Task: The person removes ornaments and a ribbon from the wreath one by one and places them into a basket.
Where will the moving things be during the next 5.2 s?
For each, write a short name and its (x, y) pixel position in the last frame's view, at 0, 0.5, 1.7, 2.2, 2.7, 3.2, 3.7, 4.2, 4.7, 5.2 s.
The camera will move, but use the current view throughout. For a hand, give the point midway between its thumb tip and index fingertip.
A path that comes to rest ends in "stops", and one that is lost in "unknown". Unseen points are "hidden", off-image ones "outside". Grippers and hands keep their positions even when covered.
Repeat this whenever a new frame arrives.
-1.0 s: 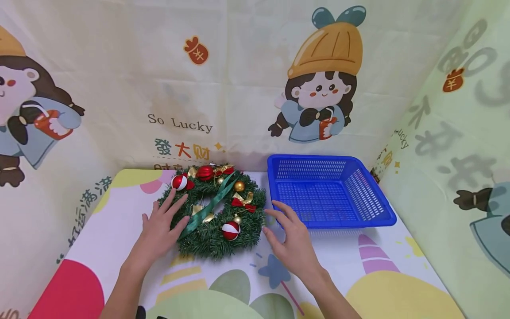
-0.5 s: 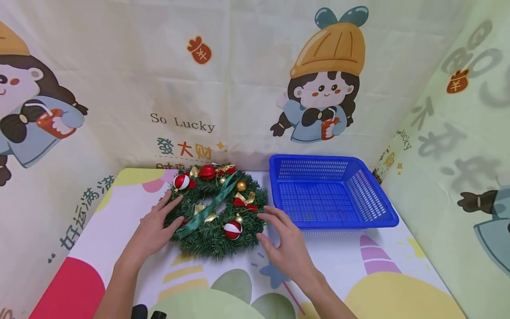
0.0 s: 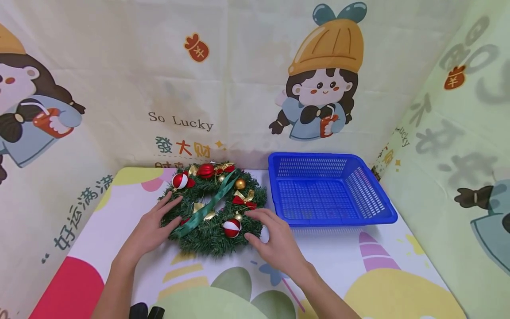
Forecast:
red and white ball ornament: (232, 228) (232, 228) (232, 227) (232, 227) (233, 225) (238, 221) (243, 217) (249, 211) (257, 206) (266, 201)
right hand: (243, 227) (233, 226) (231, 229) (231, 228) (234, 226) (238, 223) (243, 219) (251, 213) (260, 208) (269, 202)

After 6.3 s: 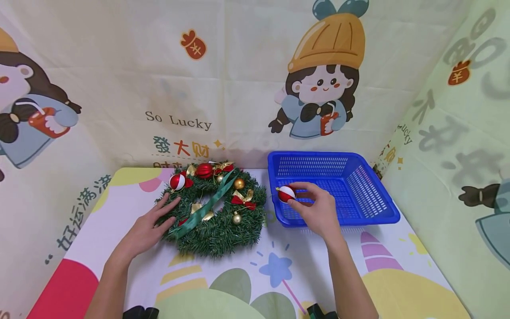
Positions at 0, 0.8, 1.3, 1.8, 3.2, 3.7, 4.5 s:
red and white ball ornament: (286, 194) (291, 204) (290, 208) (291, 214) (287, 208) stops
right hand: (290, 195) (293, 205) (292, 210) (291, 209) (290, 203) (286, 199) (271, 200)

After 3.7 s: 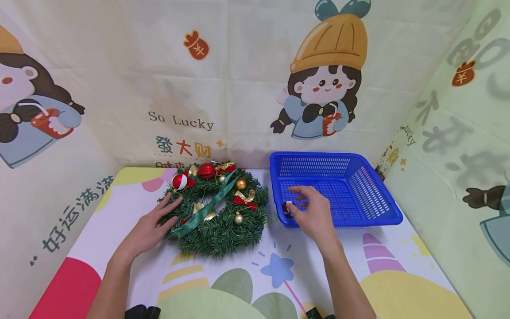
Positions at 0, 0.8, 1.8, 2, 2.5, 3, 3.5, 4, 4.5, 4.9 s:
right hand: (288, 199) (272, 200) (245, 217) (242, 219) (240, 222) stops

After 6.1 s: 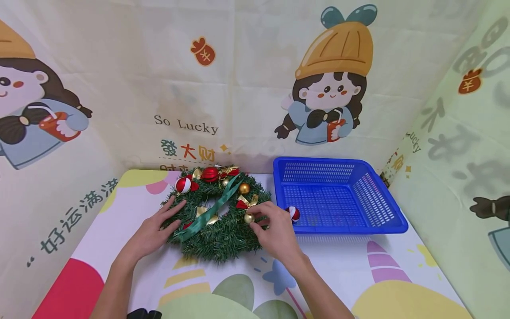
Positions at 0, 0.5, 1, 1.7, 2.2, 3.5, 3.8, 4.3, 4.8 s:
small pale gold ball ornament: (249, 218) (258, 214) (268, 209) (284, 202) (294, 202) (291, 215) stops
right hand: (247, 223) (256, 219) (267, 212) (284, 204) (295, 204) (292, 218) stops

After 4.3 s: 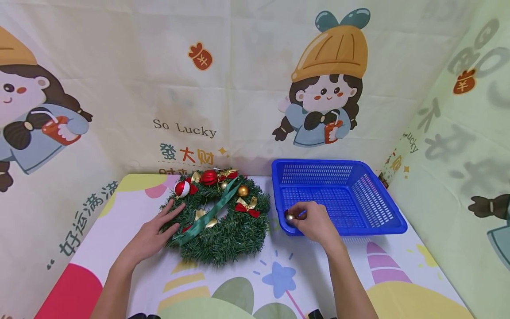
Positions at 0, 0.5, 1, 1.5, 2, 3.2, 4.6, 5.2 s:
right hand: (290, 220) (290, 220) (290, 220) (290, 221) (290, 219) (286, 203) (245, 193) (238, 187)

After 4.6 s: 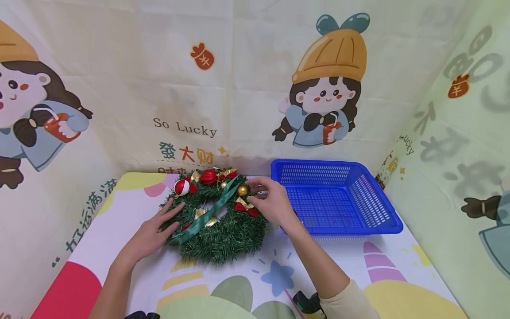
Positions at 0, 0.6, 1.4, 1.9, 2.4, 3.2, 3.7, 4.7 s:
orange-gold ball ornament: (242, 191) (242, 191) (242, 191) (242, 191) (243, 189) (245, 186) (252, 188) (273, 192)
right hand: (245, 192) (238, 186) (240, 189) (240, 191) (240, 190) (244, 187) (251, 190) (273, 194)

